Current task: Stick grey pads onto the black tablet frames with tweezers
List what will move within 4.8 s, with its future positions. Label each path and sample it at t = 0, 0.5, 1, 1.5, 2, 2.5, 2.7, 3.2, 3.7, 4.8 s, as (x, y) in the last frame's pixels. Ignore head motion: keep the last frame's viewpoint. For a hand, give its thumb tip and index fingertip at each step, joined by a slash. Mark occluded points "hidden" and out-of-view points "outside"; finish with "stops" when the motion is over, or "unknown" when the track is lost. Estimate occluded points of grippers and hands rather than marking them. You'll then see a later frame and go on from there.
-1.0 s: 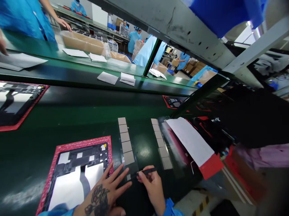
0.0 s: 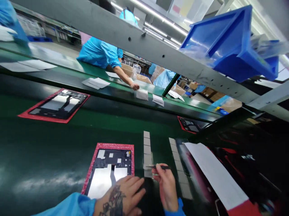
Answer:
black tweezers: (158, 167) (132, 156) (132, 155) (132, 155) (168, 170) (168, 175) (167, 175) (167, 174) (165, 178) (125, 152)
small grey pad: (145, 167) (119, 161) (119, 162) (120, 161) (118, 161) stops
left hand: (139, 212)/(145, 193) (112, 170)/(115, 170) (112, 169)/(114, 170) (111, 170)/(117, 170) (116, 173)/(126, 165) (149, 204)/(155, 180) (147, 205)/(155, 182) (146, 202)/(157, 182) (147, 207)/(155, 182) (101, 158)/(107, 155)
right hand: (157, 165)/(158, 166) (129, 152)/(132, 155) (128, 152)/(132, 155) (128, 152)/(130, 156) (166, 167)/(167, 168) (167, 172)/(166, 174) (165, 171)/(164, 173) (163, 170)/(163, 173) (166, 175)/(167, 176) (118, 148)/(123, 152)

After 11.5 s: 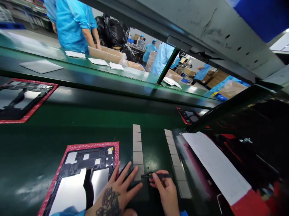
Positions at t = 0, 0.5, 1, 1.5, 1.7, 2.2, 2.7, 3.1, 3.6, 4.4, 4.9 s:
black tweezers: (158, 176) (156, 176) (159, 176) (120, 159) (114, 155) (115, 155) (114, 156) (140, 160) (148, 180) (144, 158) (100, 151)
small grey pad: hidden hidden (144, 174) (112, 160) (107, 159) (109, 162) (108, 161) (105, 159) (102, 157) stops
left hand: outside/(142, 186) (137, 204)/(143, 182) (138, 193)/(143, 182) unknown
right hand: (154, 174)/(155, 174) (152, 175)/(153, 175) (158, 174)/(158, 173) (115, 155)/(121, 156) (106, 153)/(113, 154) (106, 152)/(112, 155) (106, 153)/(111, 156) (136, 158)/(140, 158) (144, 178)/(146, 178) (137, 157)/(142, 156) (90, 149)/(101, 150)

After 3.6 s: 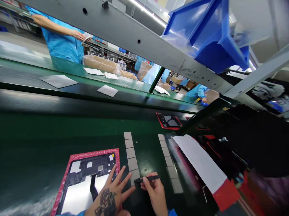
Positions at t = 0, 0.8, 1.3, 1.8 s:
black tweezers: (148, 179) (144, 160) (105, 157) (104, 158)
left hand: (128, 215)/(136, 188) (126, 212)/(129, 192) (74, 176)/(83, 166) (74, 176)/(83, 165)
right hand: (145, 177)/(146, 178) (139, 158)/(142, 158) (98, 155)/(104, 156) (96, 156)/(103, 158)

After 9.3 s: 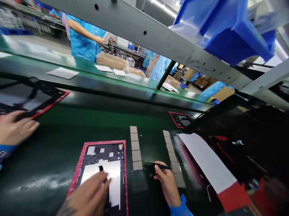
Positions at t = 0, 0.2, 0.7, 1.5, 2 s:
black tweezers: (158, 166) (157, 163) (155, 164) (159, 166) (126, 150)
small grey pad: hidden hidden hidden (145, 163) (110, 153)
right hand: (156, 165)/(155, 162) (155, 162)/(153, 160) (153, 162)/(154, 163) (158, 163)/(160, 164) (123, 147)/(126, 150)

